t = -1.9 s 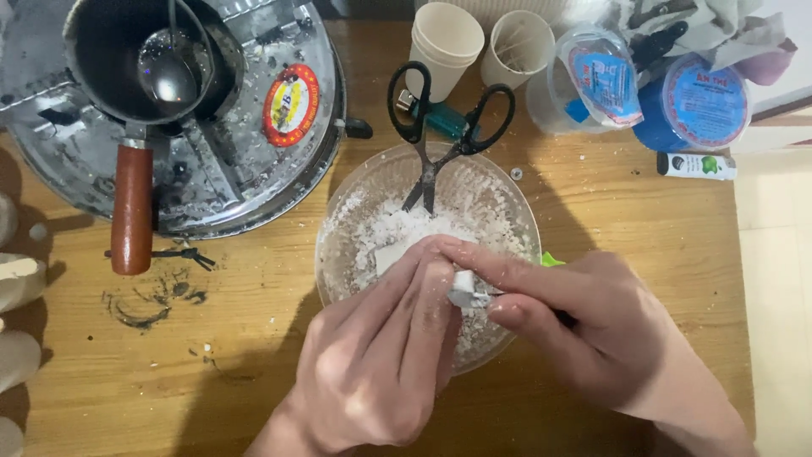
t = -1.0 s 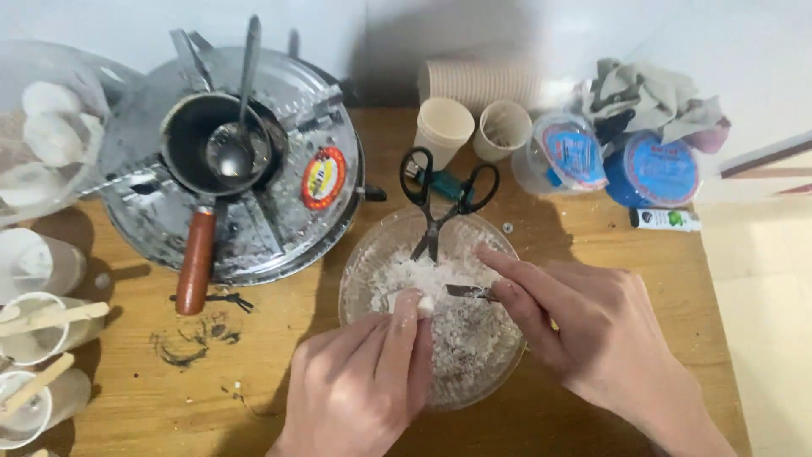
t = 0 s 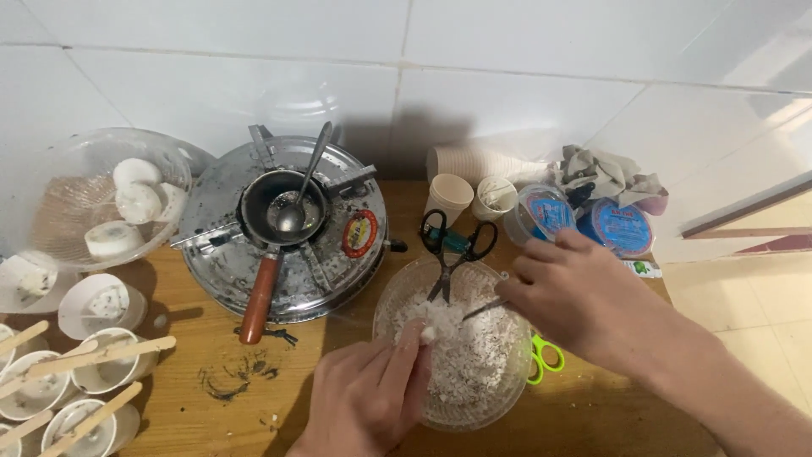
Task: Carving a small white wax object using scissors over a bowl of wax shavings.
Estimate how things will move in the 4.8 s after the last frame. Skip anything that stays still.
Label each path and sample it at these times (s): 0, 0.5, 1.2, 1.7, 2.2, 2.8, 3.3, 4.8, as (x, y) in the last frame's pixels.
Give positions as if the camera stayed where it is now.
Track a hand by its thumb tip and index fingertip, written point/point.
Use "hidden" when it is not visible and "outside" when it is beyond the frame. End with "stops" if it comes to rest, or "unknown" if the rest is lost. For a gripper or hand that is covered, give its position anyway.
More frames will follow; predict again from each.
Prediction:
small white wax piece: (428, 334) (431, 335) (436, 337) (432, 337) (436, 336) (445, 331) (455, 337) (446, 339)
slim metal utility knife: (510, 300) (525, 289) (499, 320) stops
black-handled scissors: (447, 270) (447, 270) (447, 270) (437, 274) (486, 239) (546, 338) (488, 383) (480, 396)
left hand: (430, 347)/(424, 323) (433, 348)/(427, 322) (435, 348)/(426, 324) (431, 343)/(424, 328) (436, 345)/(429, 321) (445, 338)/(442, 324) (458, 341)/(441, 371) (441, 339)/(429, 367)
right hand: (533, 292)/(525, 302) (531, 291)/(525, 284) (479, 254)/(468, 245) (445, 252)/(437, 248) (553, 196)/(550, 211) (558, 394)/(570, 374) (506, 422)/(534, 390) (486, 440)/(541, 432)

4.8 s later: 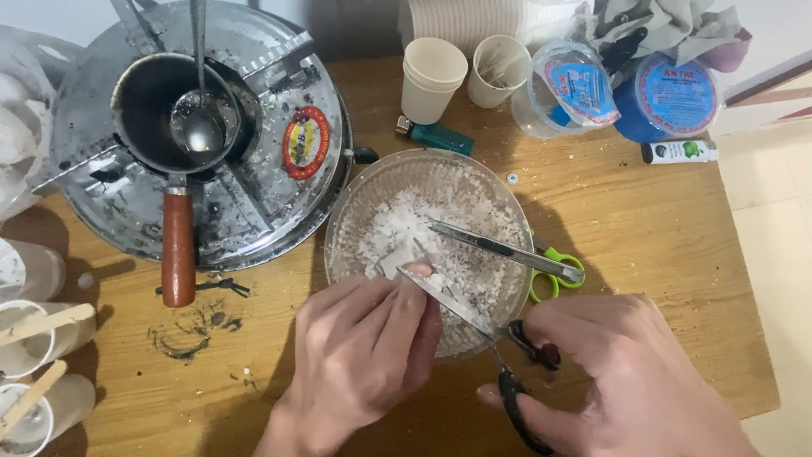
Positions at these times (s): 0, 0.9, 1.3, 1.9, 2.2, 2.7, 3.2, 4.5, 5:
small white wax piece: (435, 281) (435, 279) (433, 273) (434, 271) (439, 281) (437, 281) (444, 281) (428, 265) (443, 277)
left hand: (428, 282)/(415, 317) (427, 281)/(422, 280) (426, 279)/(416, 268) (432, 281)/(412, 289) (436, 292)/(413, 323) (438, 291)/(427, 264) (437, 288)/(428, 293) (423, 272)/(414, 264) (432, 281)/(427, 284)
right hand: (493, 384)/(562, 376) (474, 387)/(551, 369) (491, 382)/(550, 373) (471, 388)/(536, 366) (487, 382)/(546, 361) (497, 376)/(553, 375) (479, 389)/(546, 369) (501, 370)/(563, 376) (475, 391)/(543, 370)

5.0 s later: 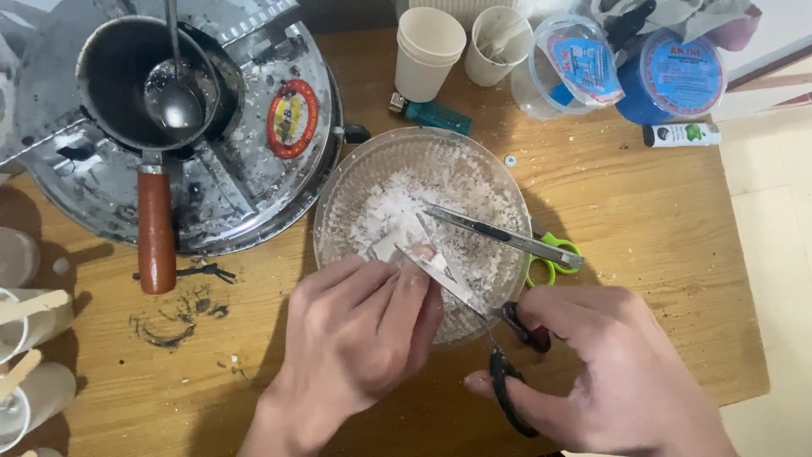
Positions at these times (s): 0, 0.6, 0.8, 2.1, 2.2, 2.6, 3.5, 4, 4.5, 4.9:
small white wax piece: (438, 263) (433, 258) (434, 253) (434, 255) (435, 253) (431, 245) (429, 250) (423, 243) (433, 252) (427, 248)
black-handled scissors: (483, 315) (479, 317) (475, 311) (484, 309) (482, 307) (472, 302) (462, 296) stops
left hand: (427, 267)/(421, 269) (417, 261)/(409, 259) (415, 260)/(409, 252) (414, 263)/(413, 285) (408, 263)/(412, 289) (414, 256)/(408, 278) (420, 260)/(405, 303) (416, 258)/(409, 248) (428, 265)/(410, 308) (420, 261)/(410, 285)
right hand: (470, 379)/(540, 357) (486, 364)/(549, 367) (487, 363)/(549, 361) (469, 373)/(551, 350) (472, 367)/(552, 348) (491, 353)/(549, 349) (489, 352)/(550, 351) (487, 346)/(544, 347) (484, 347)/(548, 341) (495, 345)/(552, 349)

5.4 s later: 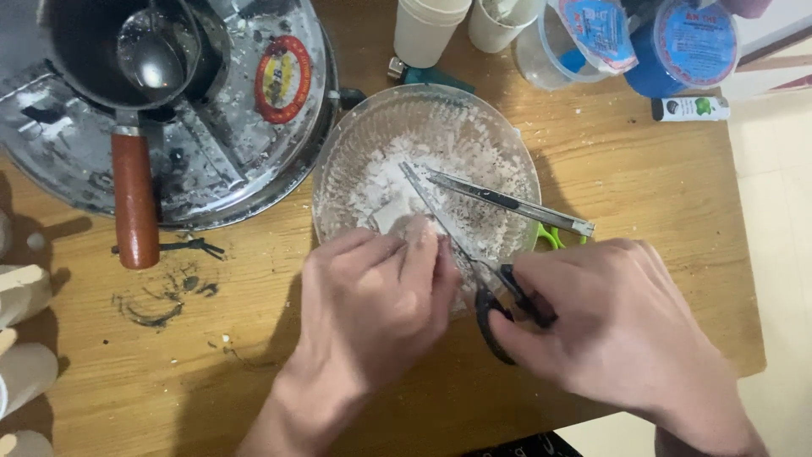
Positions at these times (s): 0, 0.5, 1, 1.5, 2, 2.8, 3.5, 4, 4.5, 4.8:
small white wax piece: (435, 227) (454, 221) (449, 220) (467, 247) (455, 239) (437, 226) (419, 246) (414, 244) (414, 239) (410, 234)
black-handled scissors: (471, 260) (523, 260) (506, 274) (517, 285) (518, 269) (482, 267) (481, 274) (467, 283) stops
left hand: (444, 237)/(428, 256) (448, 240)/(434, 269) (444, 246)/(429, 262) (480, 266)/(424, 285) (502, 249)/(447, 245) (306, 121)/(480, 93) (207, 144)/(409, 31) (240, 154)/(437, 63) (270, 154)/(434, 74) (290, 152)/(431, 76)
right hand: (509, 311)/(563, 317) (516, 319)/(587, 321) (498, 334)/(585, 331) (531, 331)/(594, 317) (559, 319)/(547, 287) (505, 317)/(549, 302) (492, 328)/(537, 286) (482, 342)/(532, 305) (487, 337)/(543, 321) (496, 320)/(544, 324)

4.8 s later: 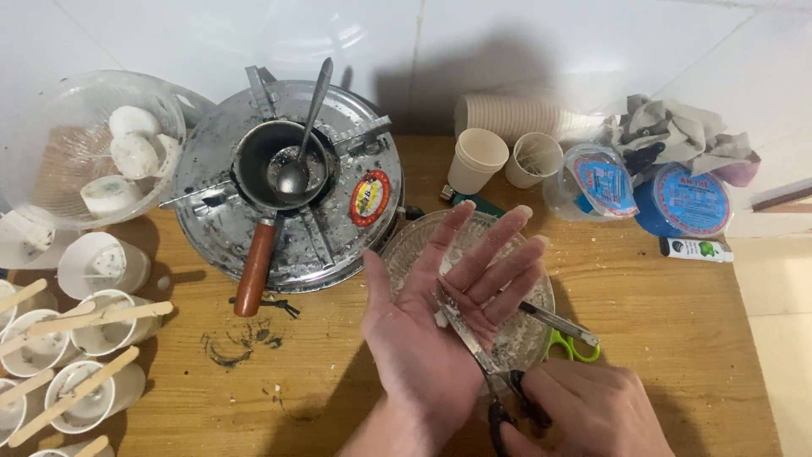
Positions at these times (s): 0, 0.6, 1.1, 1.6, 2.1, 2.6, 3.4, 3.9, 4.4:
small white wax piece: (443, 319) (454, 311) (459, 315) (461, 309) (459, 306) (452, 304) (448, 300) (458, 297) (447, 299)
black-handled scissors: (487, 368) (487, 368) (494, 372) (496, 373) (499, 371) (497, 372) (496, 374) (502, 380) (521, 370)
left hand: (366, 248)/(470, 210) (390, 240)/(485, 211) (394, 244)/(492, 210) (394, 242)/(492, 209) (384, 242)/(486, 205) (374, 243)/(474, 201) (380, 237)/(478, 200) (377, 237)/(479, 200) (354, 234)/(467, 196)
right hand: (507, 409)/(550, 419) (510, 416)/(554, 418) (513, 423)/(560, 421) (516, 422)/(556, 426) (509, 418)/(565, 424) (509, 417)/(564, 430) (491, 419)/(549, 427) (495, 435)/(558, 430) (514, 416)/(566, 407)

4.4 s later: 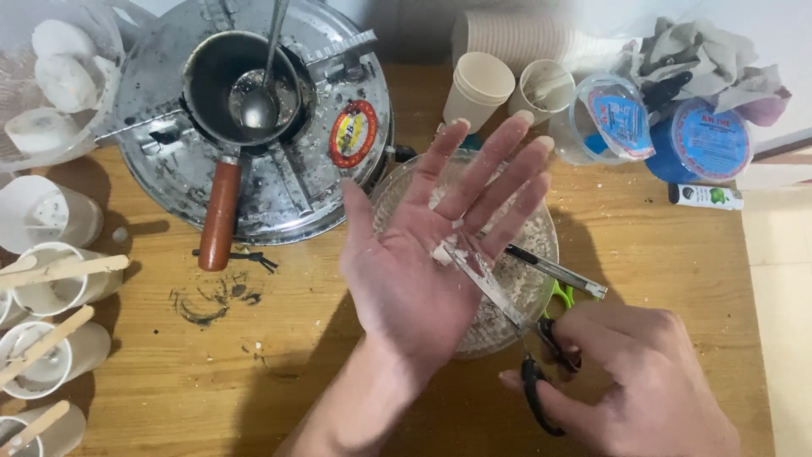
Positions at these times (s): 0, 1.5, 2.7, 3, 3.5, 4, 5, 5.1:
small white wax piece: (444, 253) (524, 265) (454, 267) (443, 274) (451, 289) (472, 279) (484, 273) (484, 271)
black-handled scissors: (520, 328) (549, 345) (561, 319) (502, 332) (497, 349) (514, 342) (531, 330) (535, 327)
left hand: (335, 177)/(470, 131) (381, 158)/(532, 133) (330, 161)/(491, 113) (309, 164)/(487, 115) (330, 163)/(516, 127) (346, 164)/(545, 108) (371, 183)/(528, 152) (361, 181)/(521, 147)
right hand: (512, 374)/(567, 364) (526, 394)/(592, 393) (557, 367)/(599, 363) (495, 378)/(553, 375) (486, 398)/(538, 390) (518, 399)/(569, 400) (546, 369)/(609, 356) (550, 372)/(607, 349)

